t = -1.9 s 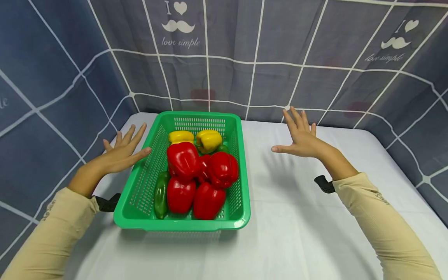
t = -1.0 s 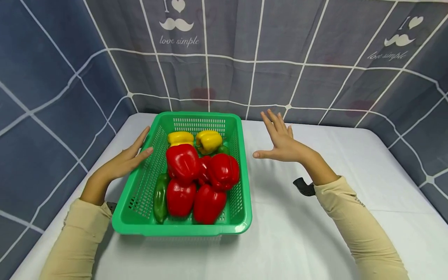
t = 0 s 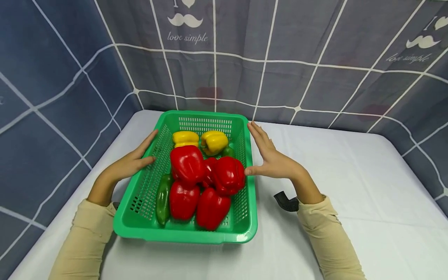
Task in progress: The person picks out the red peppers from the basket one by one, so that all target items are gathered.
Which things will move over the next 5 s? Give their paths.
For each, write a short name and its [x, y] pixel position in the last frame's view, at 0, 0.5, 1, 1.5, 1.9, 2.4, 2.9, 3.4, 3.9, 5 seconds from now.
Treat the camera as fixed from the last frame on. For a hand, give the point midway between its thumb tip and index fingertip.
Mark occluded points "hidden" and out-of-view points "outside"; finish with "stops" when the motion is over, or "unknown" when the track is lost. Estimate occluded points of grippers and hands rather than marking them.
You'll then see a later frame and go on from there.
right hand: [245, 146] [237, 155] [231, 162] unknown

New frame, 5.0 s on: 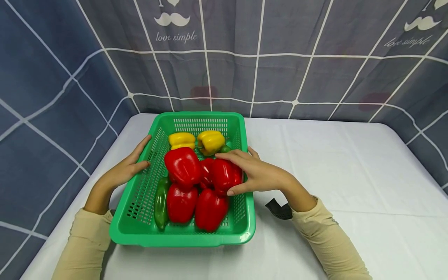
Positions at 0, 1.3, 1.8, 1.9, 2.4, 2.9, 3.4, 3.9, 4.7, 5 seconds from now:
red bell pepper: [226, 176] [240, 165] [249, 158] [250, 157] [255, 153] [260, 147] [261, 140] [263, 137] [263, 139] [262, 142]
right hand: [219, 175] [234, 164] [242, 158] [243, 157] [248, 153] [254, 148] [254, 140] [256, 137] [256, 140] [255, 142]

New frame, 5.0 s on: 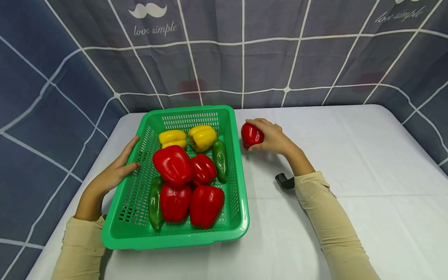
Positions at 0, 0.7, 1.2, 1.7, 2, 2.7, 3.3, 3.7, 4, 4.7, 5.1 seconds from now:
right hand: [246, 135] [245, 139] [247, 134] [244, 131] [239, 130] [208, 145] [186, 158] [177, 163] [175, 169] [175, 168] [178, 166]

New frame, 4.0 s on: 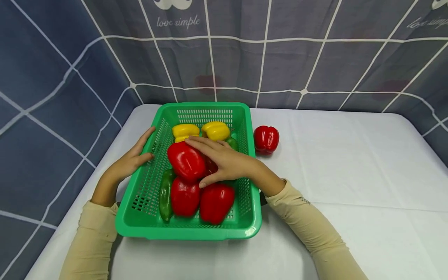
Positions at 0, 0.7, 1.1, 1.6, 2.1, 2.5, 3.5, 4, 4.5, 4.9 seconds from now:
red bell pepper: [187, 161] [188, 162] [192, 159] [203, 155] [236, 138] [260, 130] [296, 135] [298, 139] stops
right hand: [190, 163] [190, 163] [193, 161] [205, 156] [239, 140] [265, 133] [299, 138] [301, 141] stops

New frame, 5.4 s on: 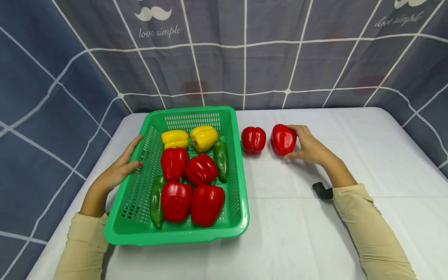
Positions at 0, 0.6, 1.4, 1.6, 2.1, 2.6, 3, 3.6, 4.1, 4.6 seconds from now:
right hand: [287, 142] [288, 142] [268, 139] [256, 144] [218, 167] [201, 193] [200, 198] [199, 205] [197, 206] [195, 202]

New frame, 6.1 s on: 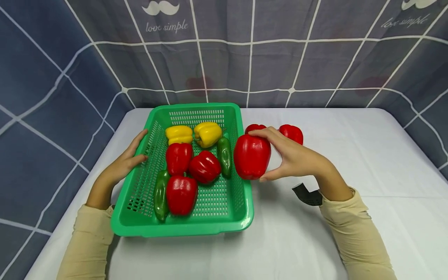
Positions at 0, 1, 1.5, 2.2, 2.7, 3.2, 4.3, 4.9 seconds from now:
red bell pepper: [252, 156] [292, 144] [317, 133] [327, 132] [330, 132] [332, 133] [328, 139] [320, 143]
right hand: [253, 158] [296, 147] [322, 135] [332, 132] [334, 132] [337, 133] [331, 138] [324, 143]

